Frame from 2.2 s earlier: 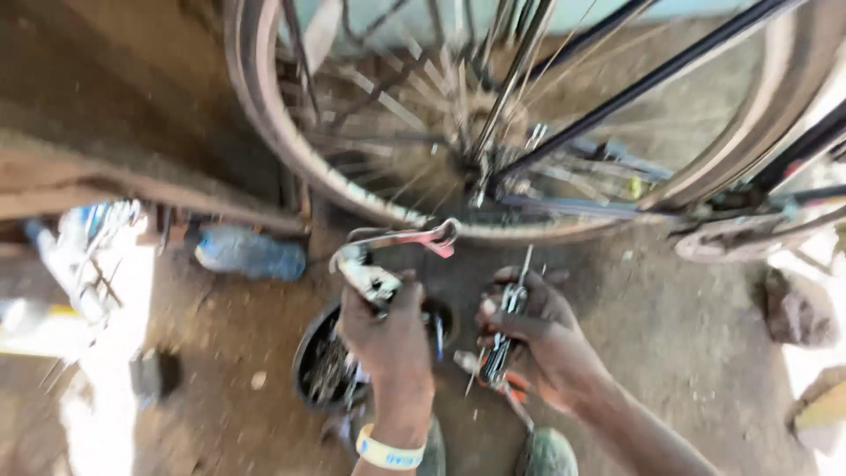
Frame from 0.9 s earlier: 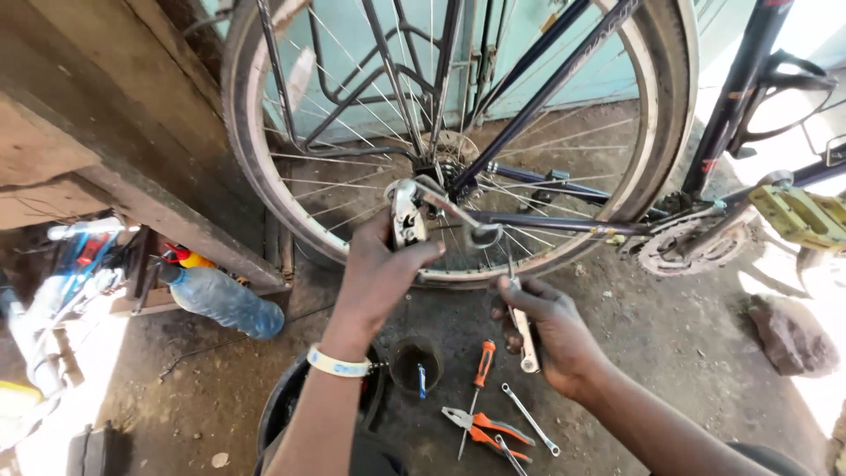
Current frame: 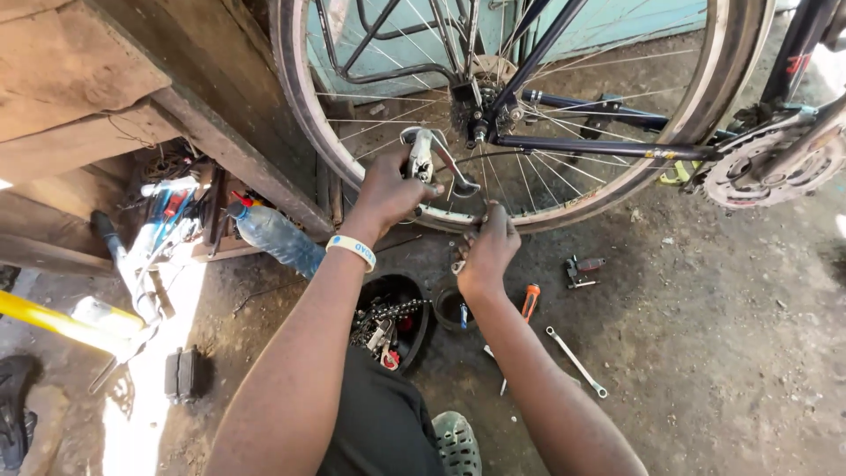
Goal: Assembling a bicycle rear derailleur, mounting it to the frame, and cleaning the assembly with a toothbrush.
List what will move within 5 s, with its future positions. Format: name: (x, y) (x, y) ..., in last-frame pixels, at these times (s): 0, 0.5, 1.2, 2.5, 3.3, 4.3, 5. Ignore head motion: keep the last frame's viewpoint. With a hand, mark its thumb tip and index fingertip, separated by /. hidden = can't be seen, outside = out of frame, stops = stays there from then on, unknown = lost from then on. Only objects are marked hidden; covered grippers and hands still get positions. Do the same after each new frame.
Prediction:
silver rear derailleur: (428, 159) (446, 175) (450, 196) (444, 179) (414, 151) (430, 153) (419, 151)
folding hex key multi-tool: (476, 241) (507, 199) (503, 204) (481, 197) (460, 207) (472, 229) (468, 209)
left hand: (443, 198)/(438, 175) (445, 218)/(449, 196) (458, 218)/(449, 178) (453, 147)/(451, 172) (403, 143)/(405, 149) (416, 141)/(420, 151) (411, 142)/(411, 156)
right hand: (491, 205)/(479, 222) (467, 181)/(478, 174) (471, 191)/(485, 189) (475, 174)/(473, 180) (460, 195)/(444, 218) (482, 183)/(473, 205) (460, 184)/(452, 200)

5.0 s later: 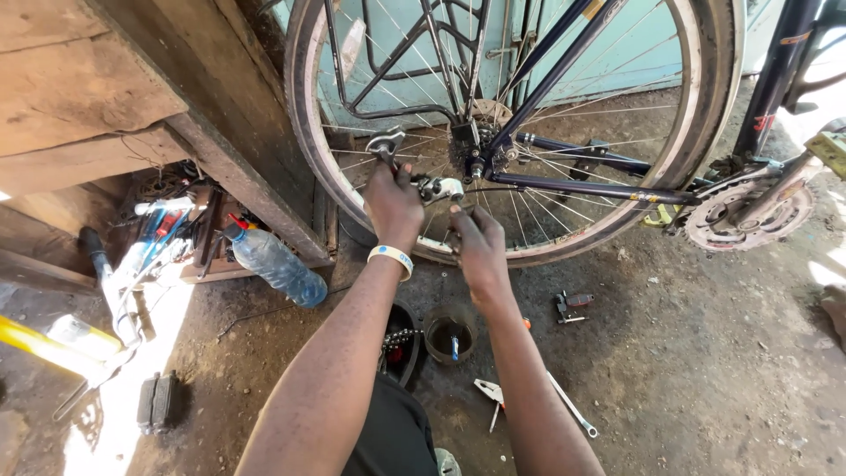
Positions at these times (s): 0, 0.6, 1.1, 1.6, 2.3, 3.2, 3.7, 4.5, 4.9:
silver rear derailleur: (418, 178) (405, 179) (420, 188) (436, 174) (439, 175) (415, 190) (450, 217) (464, 220) (462, 223)
folding hex key multi-tool: (463, 235) (441, 257) (459, 249) (458, 243) (461, 232) (477, 260) (499, 235) stops
left hand: (410, 170)/(410, 183) (386, 162)/(393, 162) (404, 171)/(405, 169) (419, 154)/(419, 156) (427, 161)/(430, 158) (397, 163)/(399, 169) (443, 198)/(450, 193) (446, 193)/(454, 173) (443, 200)/(441, 170)
right hand: (456, 211)/(448, 226) (450, 238)/(426, 235) (452, 237)/(449, 232) (468, 223)/(447, 229) (460, 222)/(449, 216) (457, 245)/(454, 247) (474, 242)/(472, 213) (482, 241)/(503, 230) (490, 237)/(504, 233)

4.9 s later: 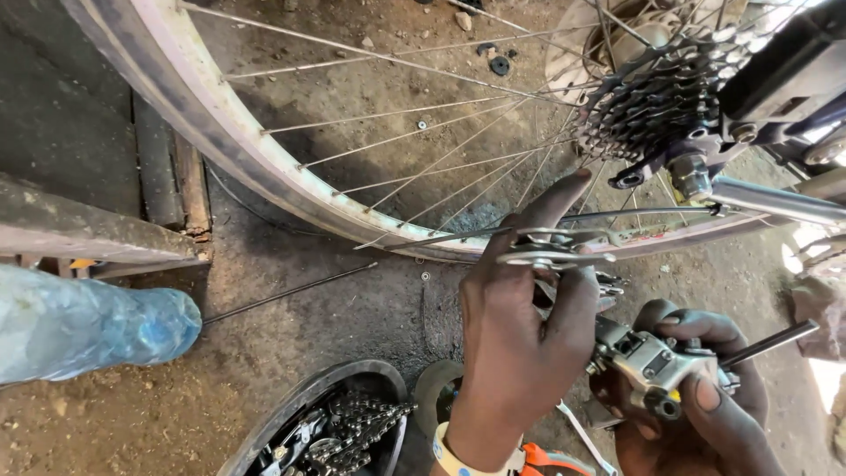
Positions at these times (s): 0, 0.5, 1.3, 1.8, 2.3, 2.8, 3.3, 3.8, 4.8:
silver rear derailleur: (615, 331) (610, 317) (582, 339) (550, 386) outside outside outside (778, 411) (733, 265)
folding hex key multi-tool: (720, 373) (712, 363) (827, 244) (821, 396) outside outside outside outside hidden
blue toothbrush: (457, 424) (457, 424) (457, 424) (457, 424) (457, 424) hidden hidden hidden (448, 441)
left hand: (576, 270)/(579, 177) (564, 253)/(600, 179) (548, 267)/(571, 219) (501, 304)/(513, 280) (641, 453)/(649, 465) (518, 459)/(477, 434) (528, 472)/(485, 411) outside/(505, 443) outside/(414, 449)
right hand: (699, 387)/(672, 334) (684, 371)/(666, 328) (760, 202)/(769, 171) (728, 217)/(747, 189) outside outside outside/(816, 259) (791, 458)/(728, 344) (680, 300)/(636, 196)

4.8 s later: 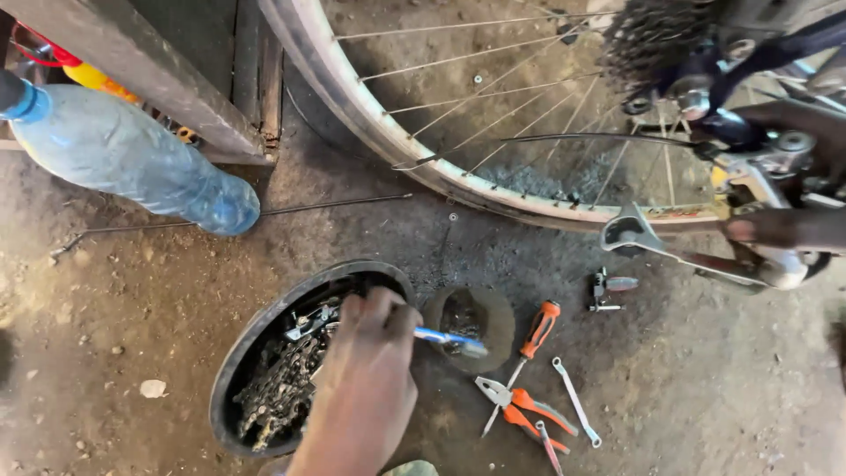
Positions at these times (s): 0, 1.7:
silver rear derailleur: (743, 218) (783, 234)
blue toothbrush: (443, 340) (585, 154)
left hand: (383, 347)/(411, 322) (535, 213)/(551, 163)
right hand: (683, 246)/(664, 146) (783, 263)/(761, 141)

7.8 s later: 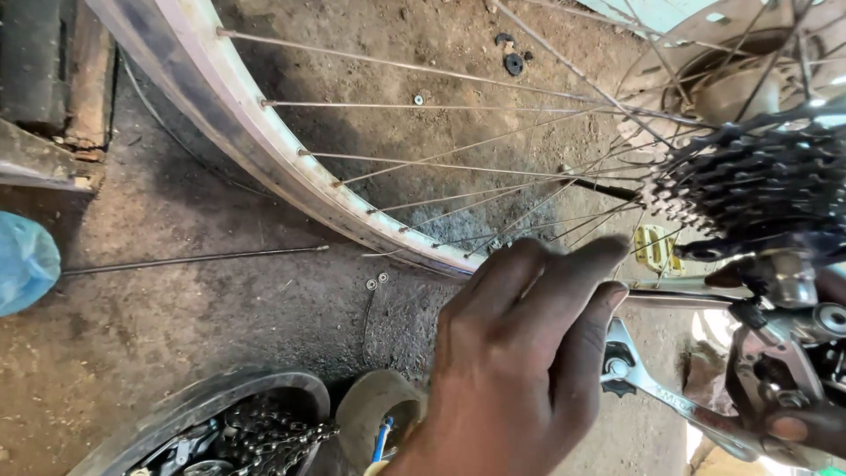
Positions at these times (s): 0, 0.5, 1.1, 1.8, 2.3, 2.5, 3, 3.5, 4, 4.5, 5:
silver rear derailleur: hidden hidden (775, 389) outside outside outside hidden outside outside hidden hidden
left hand: (606, 290)/(620, 239) (627, 295)/(667, 258) (569, 310)/(664, 252) outside outside unknown

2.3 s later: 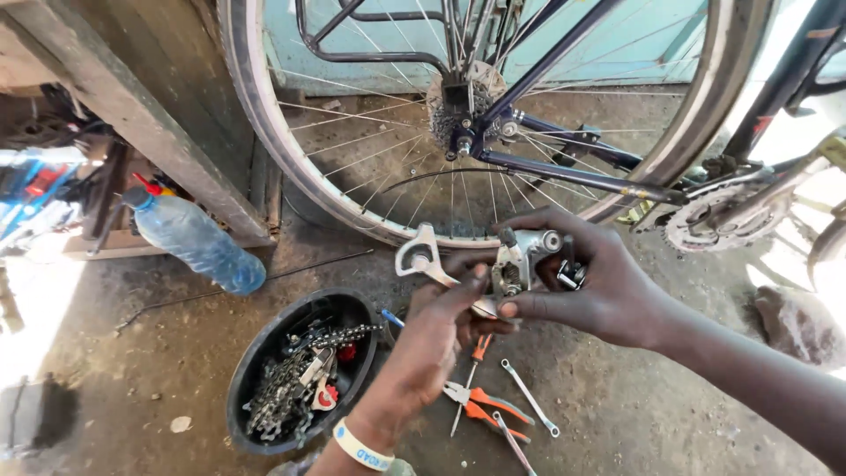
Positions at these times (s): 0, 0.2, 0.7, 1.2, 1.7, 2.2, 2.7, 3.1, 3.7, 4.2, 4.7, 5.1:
silver rear derailleur: (500, 271) (498, 267) (535, 122) (509, 174) (536, 173) (548, 171) (531, 146) (504, 148) (473, 199) (444, 214) (432, 183) (423, 186)
folding hex key multi-tool: (570, 270) (593, 268) (644, 206) (587, 210) (620, 215) (616, 211) (645, 207) (620, 229) (571, 227) (515, 315) (512, 321) hidden
left hand: (488, 272)/(508, 277) (487, 256)/(504, 260) (560, 64)/(549, 93) (493, 177)/(513, 193) (521, 143)/(539, 149) (527, 121)/(541, 103) (511, 109)/(506, 80) (499, 135)/(521, 130) (454, 165)/(487, 182) (481, 204)/(466, 208) (466, 185)/(435, 165) (457, 189)/(428, 167)
right hand: (507, 307)/(506, 232) (523, 301)/(528, 232) (578, 141)/(585, 170) (573, 156)/(543, 204) (608, 180)/(571, 166) (596, 173)/(561, 162) (573, 196)/(567, 159) (543, 220)/(581, 182) (524, 199)/(526, 203) (512, 334)/(515, 320) (503, 342)/(503, 321) (472, 351)/(472, 338)

